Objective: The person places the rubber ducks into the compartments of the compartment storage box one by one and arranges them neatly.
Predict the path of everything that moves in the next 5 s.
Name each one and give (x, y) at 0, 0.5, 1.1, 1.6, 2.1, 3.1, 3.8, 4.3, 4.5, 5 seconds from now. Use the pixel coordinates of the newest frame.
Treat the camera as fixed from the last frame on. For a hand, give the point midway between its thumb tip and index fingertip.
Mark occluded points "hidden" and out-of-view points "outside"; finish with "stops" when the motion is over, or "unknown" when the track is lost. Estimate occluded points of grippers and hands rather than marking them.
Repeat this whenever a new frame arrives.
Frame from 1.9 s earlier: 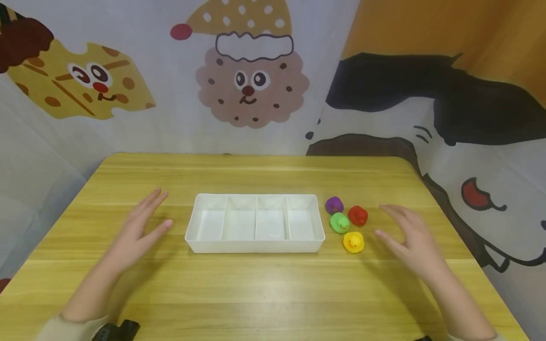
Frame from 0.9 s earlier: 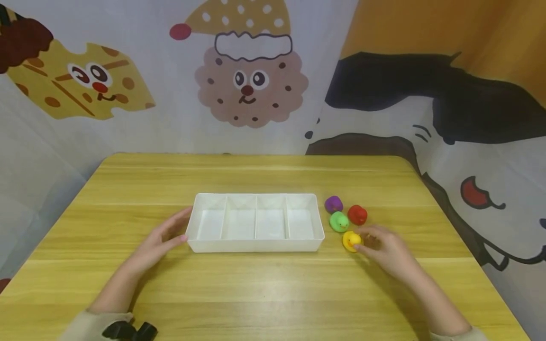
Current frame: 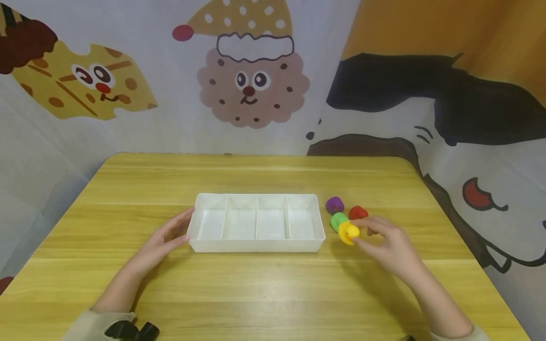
yellow rubber duck: (348, 233) (321, 218) (274, 210) (235, 210) (213, 212) (211, 221) stops
right hand: (354, 234) (326, 220) (277, 211) (237, 211) (213, 212) (209, 219) (208, 220) (215, 212) (223, 211) (259, 212)

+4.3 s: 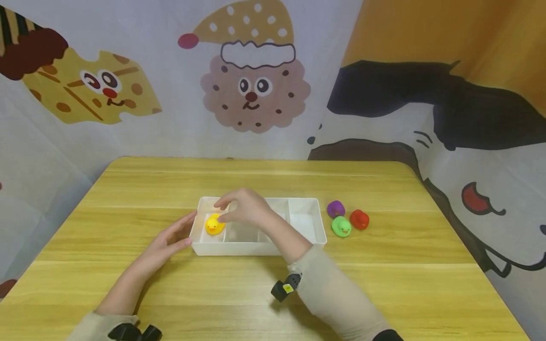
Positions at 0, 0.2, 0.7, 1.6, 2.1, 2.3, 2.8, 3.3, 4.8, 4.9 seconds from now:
red rubber duck: (359, 220) (359, 220) (359, 220) (359, 220) (359, 220) (359, 219) (359, 219) (363, 217) (331, 214) (327, 214)
right hand: (217, 214) (225, 213) (261, 214) (347, 217) (365, 216) (365, 217) (364, 218) (368, 217) (338, 215) (333, 216)

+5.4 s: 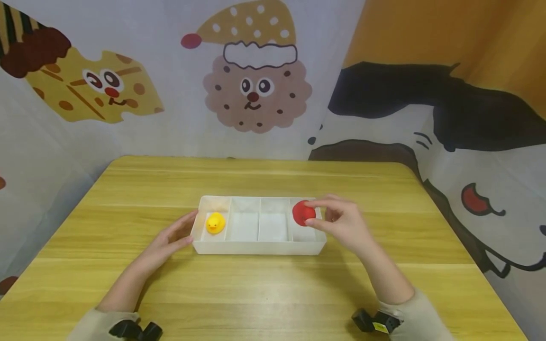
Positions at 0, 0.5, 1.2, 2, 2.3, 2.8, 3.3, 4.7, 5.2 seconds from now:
red rubber duck: (304, 213) (279, 213) (254, 213) (245, 217) (244, 219) (245, 223) stops
right hand: (307, 215) (281, 215) (253, 212) (243, 216) (242, 218) (242, 223) (243, 225) (295, 215) (323, 218)

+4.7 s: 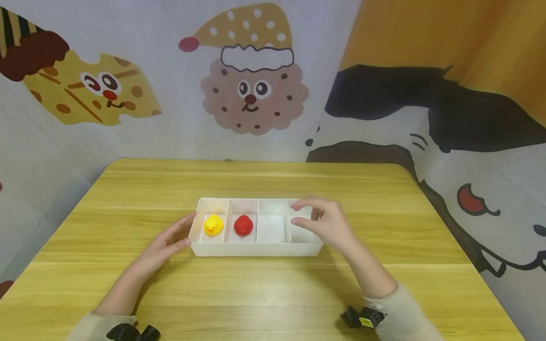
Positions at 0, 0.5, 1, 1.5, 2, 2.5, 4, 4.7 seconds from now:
green rubber duck: (338, 227) (338, 227) (338, 227) (338, 227) (339, 228) (339, 227) (333, 219) (307, 217)
right hand: (293, 216) (321, 218) (340, 221) (346, 224) (345, 226) (344, 227) (339, 219) (309, 217)

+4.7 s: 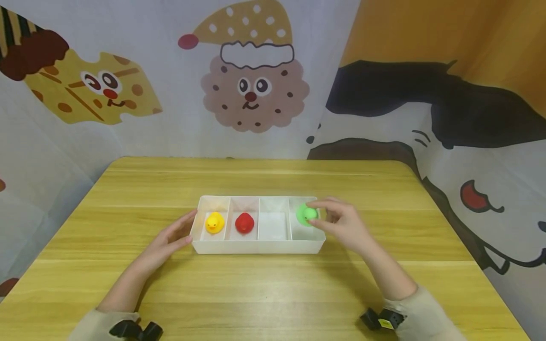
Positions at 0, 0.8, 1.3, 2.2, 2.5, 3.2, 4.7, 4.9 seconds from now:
green rubber duck: (307, 214) (283, 215) (277, 218) (274, 223) stops
right hand: (310, 215) (284, 215) (277, 219) (272, 221) (272, 223) (287, 213) (340, 204) (339, 204)

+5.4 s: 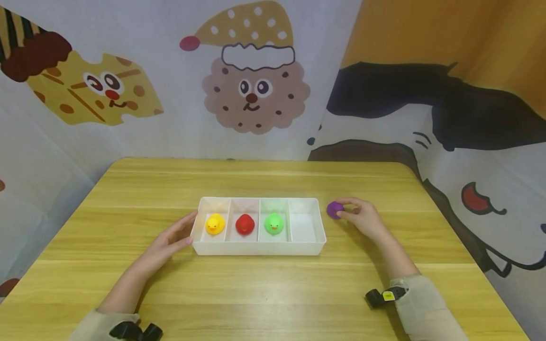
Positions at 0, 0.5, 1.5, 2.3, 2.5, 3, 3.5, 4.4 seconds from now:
purple rubber duck: (335, 210) (337, 209) (326, 205) (309, 213) (307, 215) (305, 219) (305, 222) (304, 224)
right hand: (339, 208) (341, 206) (331, 205) (311, 213) (309, 215) (307, 220) stops

